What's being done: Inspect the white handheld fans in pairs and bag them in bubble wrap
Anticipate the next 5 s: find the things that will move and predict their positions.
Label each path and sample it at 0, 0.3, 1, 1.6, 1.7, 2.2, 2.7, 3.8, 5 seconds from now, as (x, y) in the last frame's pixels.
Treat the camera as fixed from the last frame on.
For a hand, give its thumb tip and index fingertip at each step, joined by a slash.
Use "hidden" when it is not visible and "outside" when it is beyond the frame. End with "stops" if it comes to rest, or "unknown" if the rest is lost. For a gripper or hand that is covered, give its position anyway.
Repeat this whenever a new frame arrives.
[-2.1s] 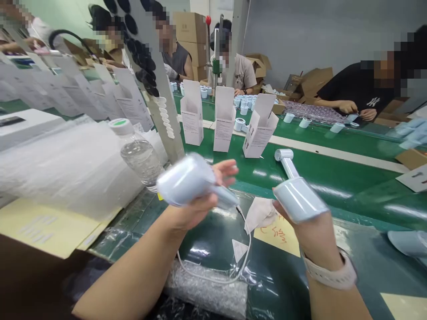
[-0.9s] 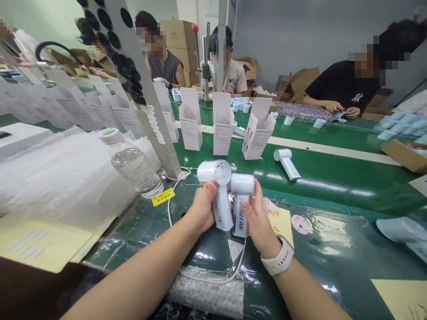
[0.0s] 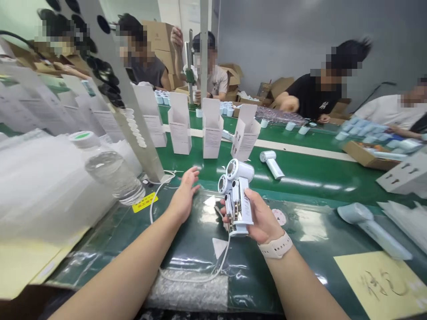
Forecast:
pale blue-white handheld fan: (230, 201) (295, 212) (337, 220) stops
pale blue-white handheld fan: (242, 189) (311, 208) (353, 221) stops
pale blue-white handheld fan: (272, 163) (272, 163) (272, 163) (266, 170) (244, 169) (188, 177) (187, 181) (193, 183) (217, 197)
white charging cable: (183, 280) (183, 280) (183, 280) (183, 280) (183, 280) (183, 280) (196, 296) (185, 304) (188, 289)
left hand: (193, 171)/(199, 169) (203, 174)/(206, 173) (213, 187)/(212, 180) (217, 198)/(218, 194) (219, 195)/(224, 192) (205, 187)/(202, 175) (204, 192)/(201, 177) (208, 195)/(203, 183) (228, 221)/(228, 197)
right hand: (244, 189)/(228, 192) (299, 219)/(308, 191) (282, 187)/(284, 181) (276, 178)/(269, 175) (258, 184)/(251, 178) (218, 208)/(210, 209) (215, 216)/(212, 218) (206, 217)/(218, 212) (217, 209)/(226, 177)

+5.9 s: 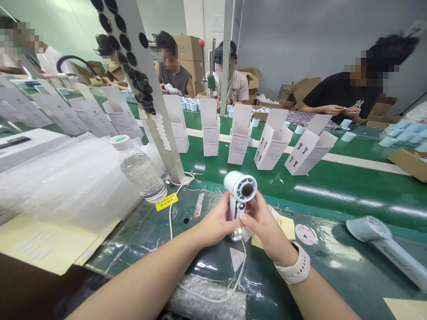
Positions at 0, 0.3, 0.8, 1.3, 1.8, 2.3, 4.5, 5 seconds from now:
pale blue-white handheld fan: (239, 200) (217, 177) (248, 215) (275, 208) (273, 206) (273, 213) (272, 220) (259, 214)
left hand: (247, 224)/(242, 200) (228, 195)/(220, 186) (249, 218)/(251, 209) (251, 228)/(260, 203) (248, 221)/(252, 199) (245, 214)/(244, 199) (227, 218)/(233, 216) (64, 200)/(65, 205)
right hand: (240, 213)/(246, 185) (250, 203)/(256, 187) (265, 196)/(261, 184) (317, 193)/(282, 172) (294, 189)/(269, 180) (309, 195)/(274, 190) (254, 216)/(257, 216) (245, 215)/(247, 211)

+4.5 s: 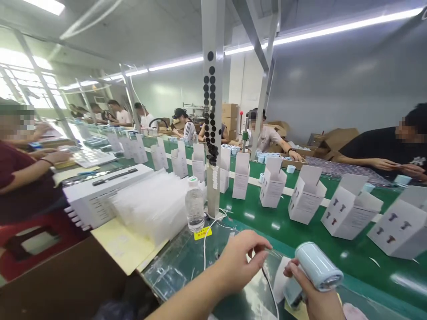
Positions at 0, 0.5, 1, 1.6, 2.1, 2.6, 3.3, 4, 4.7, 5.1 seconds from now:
pale blue-white handheld fan: (310, 275) (293, 263) (290, 247) (288, 250) (269, 254) (281, 271) (292, 278) (332, 280) (303, 259) (298, 252)
bubble wrap bag: hidden hidden hidden (235, 232) (235, 239) (258, 229) (251, 239) (241, 258) (232, 265) (232, 265)
left hand: (263, 252)/(268, 253) (161, 208)/(158, 211) unknown
right hand: (289, 264)/(291, 266) (279, 259)/(281, 257) (282, 255)/(283, 254) (280, 254)/(281, 256) (268, 269)/(266, 253) (273, 259)/(270, 272) (303, 286)/(278, 272) (362, 299)/(324, 286) (324, 270)/(299, 269) (318, 260)/(295, 256)

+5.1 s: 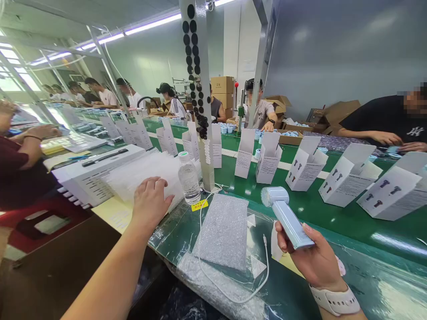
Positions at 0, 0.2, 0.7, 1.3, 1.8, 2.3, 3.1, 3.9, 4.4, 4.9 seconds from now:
pale blue-white handheld fan: (285, 216) (288, 215) (284, 215) (288, 214) (284, 216) (286, 213) (281, 216) (276, 217) stops
bubble wrap bag: hidden hidden (150, 172) (224, 226) (225, 227) (227, 233) stops
left hand: (170, 194)/(167, 187) (167, 193)/(166, 193) (137, 187)/(123, 191) (235, 246)/(236, 248) (238, 270)/(236, 256) (247, 217)/(243, 201) (238, 207)/(240, 204) (234, 204)/(240, 204) (234, 204)/(241, 197) (235, 204)/(241, 201)
right hand: (302, 221)/(282, 220) (303, 219)/(287, 222) (299, 222)/(283, 220) (299, 222)/(285, 220) (296, 222)/(282, 221) (294, 220)/(283, 222) (289, 220)/(281, 222) (283, 222)/(273, 222) stops

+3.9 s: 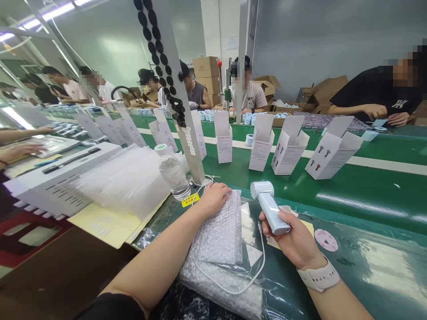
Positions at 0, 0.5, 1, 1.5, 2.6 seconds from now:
pale blue-white handheld fan: (268, 205) (268, 205) (266, 207) (264, 208) (247, 208)
right hand: (276, 210)/(266, 210) (276, 210)/(266, 211) (273, 211)/(263, 209) (272, 211)/(263, 210) (253, 230)/(249, 208)

